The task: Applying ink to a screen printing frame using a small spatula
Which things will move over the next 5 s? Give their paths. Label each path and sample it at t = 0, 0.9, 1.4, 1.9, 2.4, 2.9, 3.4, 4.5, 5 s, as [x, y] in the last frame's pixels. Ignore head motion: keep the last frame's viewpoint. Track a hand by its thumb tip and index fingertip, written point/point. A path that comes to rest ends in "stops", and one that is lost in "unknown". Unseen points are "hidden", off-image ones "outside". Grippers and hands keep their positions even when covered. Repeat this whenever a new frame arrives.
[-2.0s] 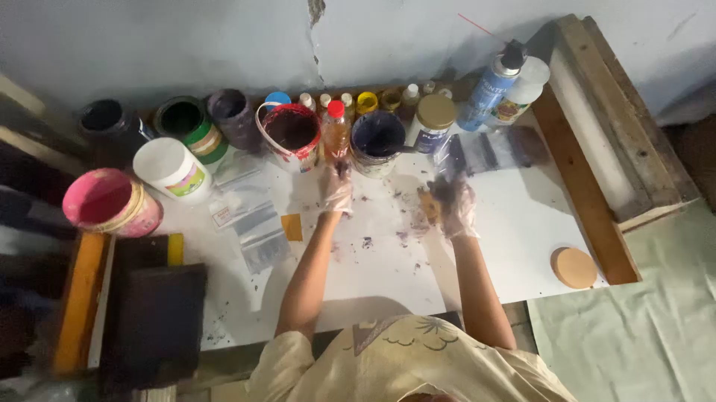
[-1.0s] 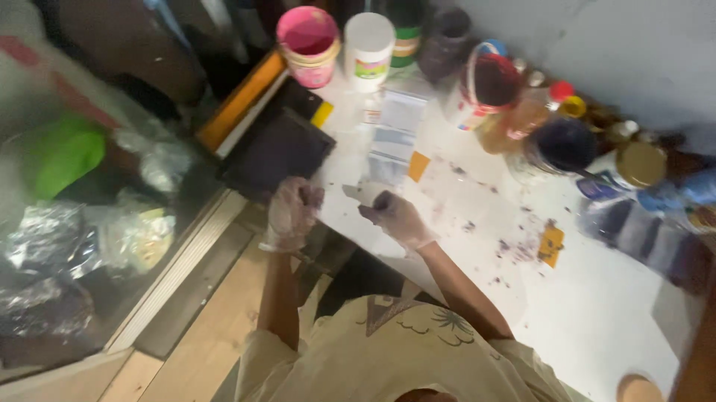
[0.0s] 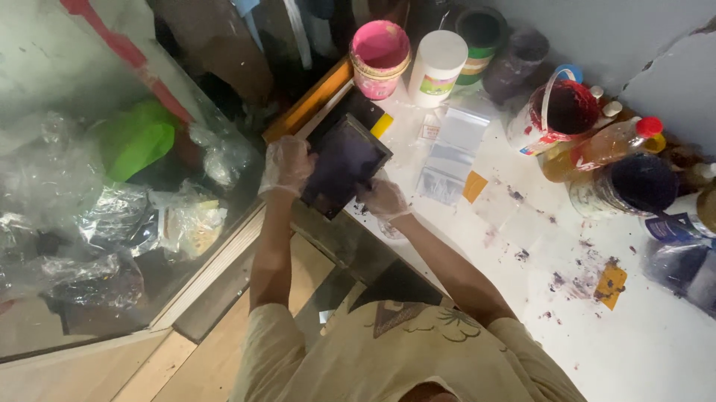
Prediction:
small dark screen printing frame: [341, 165] [474, 202] [564, 266] [590, 259] [545, 238] [594, 259] stops
ink spatula with green handle: [662, 217] [662, 217] [662, 217] [662, 217] [662, 217] [662, 217] [662, 217] [660, 208] [687, 213]
small ink-covered squeegee: hidden [455, 248] [546, 302] [578, 296] [534, 277] [584, 301] [583, 297] hidden hidden
left hand: [320, 154]/[304, 152] [455, 190]/[436, 185] [547, 254]/[529, 246] [566, 253]/[546, 243] [523, 233]/[503, 220] [553, 252]/[541, 240] [561, 252]/[544, 240] [568, 290]/[602, 250] [540, 287]/[576, 232]
right hand: [351, 188]/[360, 195] [492, 221]/[501, 234] [583, 294]/[591, 299] [618, 285]/[625, 285] [564, 265]/[570, 265] [625, 275]/[624, 285] [626, 274]/[624, 282] [683, 193]/[693, 195] outside

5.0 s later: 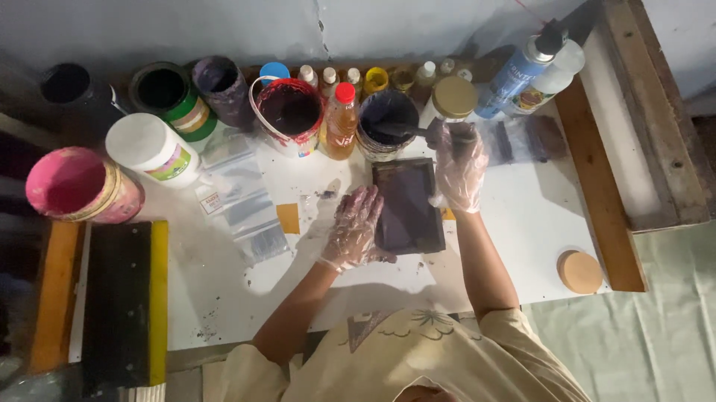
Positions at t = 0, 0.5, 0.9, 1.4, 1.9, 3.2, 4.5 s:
ink spatula with green handle: [427, 134] [434, 141] [439, 141] [447, 141] [450, 144] [451, 206] [446, 209]
left hand: [394, 263]/[382, 198] [385, 237]/[384, 200] [392, 258]/[382, 199] [393, 258]/[383, 200] [395, 259]/[382, 201] [389, 236]/[387, 196] [394, 261]/[382, 201]
right hand: [445, 131]/[449, 131] [456, 135]/[451, 140] [467, 134]/[461, 138] [475, 135]/[474, 138] [479, 143]/[472, 146] [468, 204]/[466, 204] [451, 211]/[458, 207]

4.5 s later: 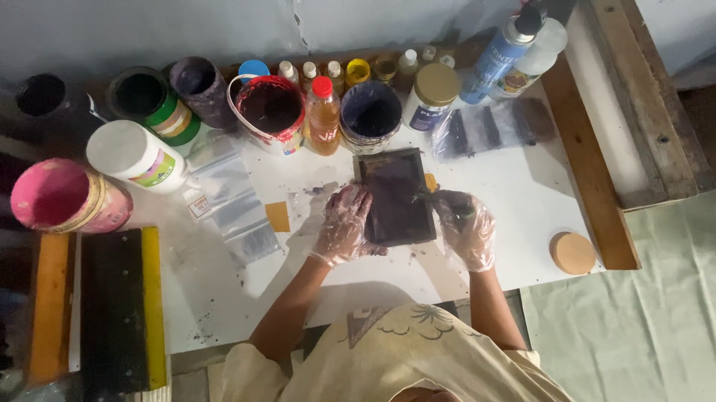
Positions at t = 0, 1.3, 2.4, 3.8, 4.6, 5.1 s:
ink spatula with green handle: [433, 199] [439, 149] [397, 131] stops
small ink-covered squeegee: hidden hidden [419, 229] [409, 198] [401, 165] [407, 196]
right hand: [436, 201]/[442, 197] [460, 152]/[458, 150] [420, 242]/[423, 231] [409, 204]/[405, 206] [411, 168]/[413, 167] [408, 199]/[406, 198]

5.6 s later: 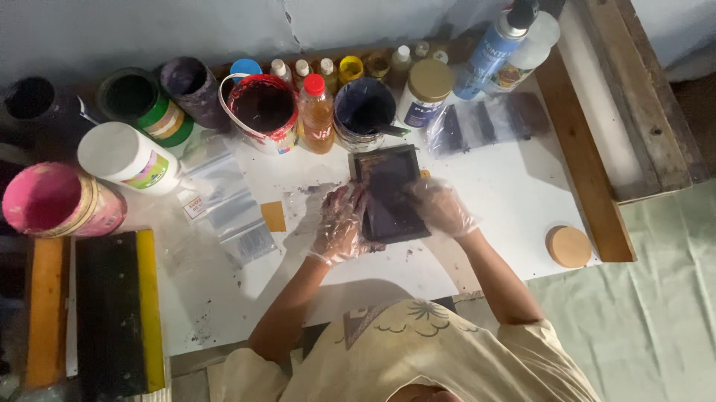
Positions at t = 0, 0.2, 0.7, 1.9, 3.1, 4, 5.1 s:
small ink-covered squeegee: [407, 192] [399, 167] [403, 196] [409, 211] [397, 180] stops
right hand: [406, 198]/[407, 196] [409, 175]/[410, 171] [409, 201]/[406, 202] [410, 217]/[411, 212] [401, 176]/[400, 171] [389, 188]/[395, 182] [400, 178]/[401, 173]

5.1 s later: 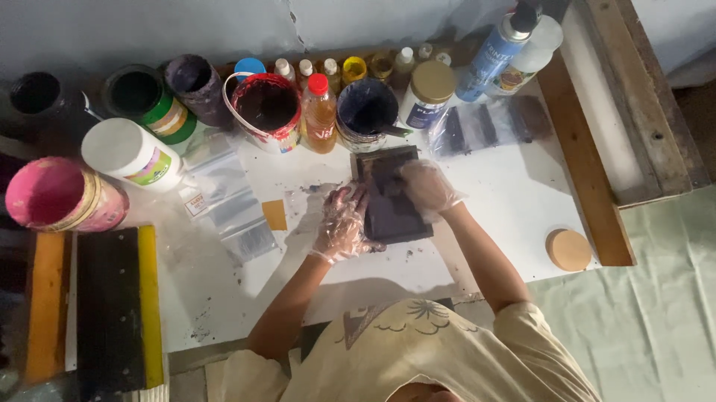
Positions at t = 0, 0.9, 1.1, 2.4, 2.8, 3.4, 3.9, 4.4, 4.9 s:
small ink-covered squeegee: [396, 180] [410, 193] [401, 175] [407, 162] [408, 204] [402, 164] [412, 203] [413, 166] [423, 179]
right hand: [402, 179]/[402, 173] [416, 201]/[418, 194] [403, 175]/[402, 170] [404, 160]/[409, 161] [405, 210]/[406, 199] [398, 164]/[409, 164] [411, 218]/[413, 205] [410, 170]/[414, 168] [416, 178]/[426, 178]

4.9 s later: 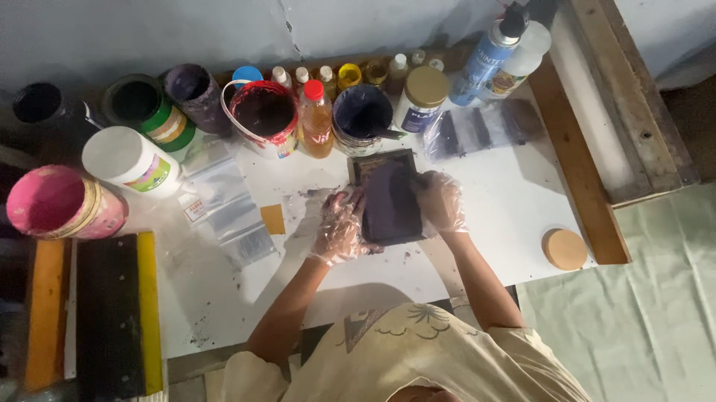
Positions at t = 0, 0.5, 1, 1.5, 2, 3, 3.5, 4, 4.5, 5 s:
small dark screen printing frame: [387, 199] [387, 199] [389, 199] [389, 198] [393, 198] [429, 194] [357, 209] [348, 206] stops
small ink-covered squeegee: [417, 182] [418, 184] [420, 185] [420, 185] [421, 181] [463, 180] [386, 189] [378, 189] [375, 190] [383, 189]
left hand: [378, 252]/[365, 195] [381, 251]/[366, 195] [380, 232]/[364, 190] [338, 220]/[338, 204] [334, 221]/[333, 205] [331, 221]/[326, 203] [339, 217]/[315, 218] [328, 209]/[311, 201] [336, 207]/[307, 194] [332, 207]/[305, 200]
right hand: [411, 181]/[420, 181] [405, 186]/[423, 182] [416, 215]/[425, 214] [431, 206]/[426, 214] [427, 209]/[434, 208] [449, 209]/[464, 215] [391, 227]/[398, 221] [379, 230]/[381, 218] [377, 224]/[396, 211] [386, 212]/[402, 208]

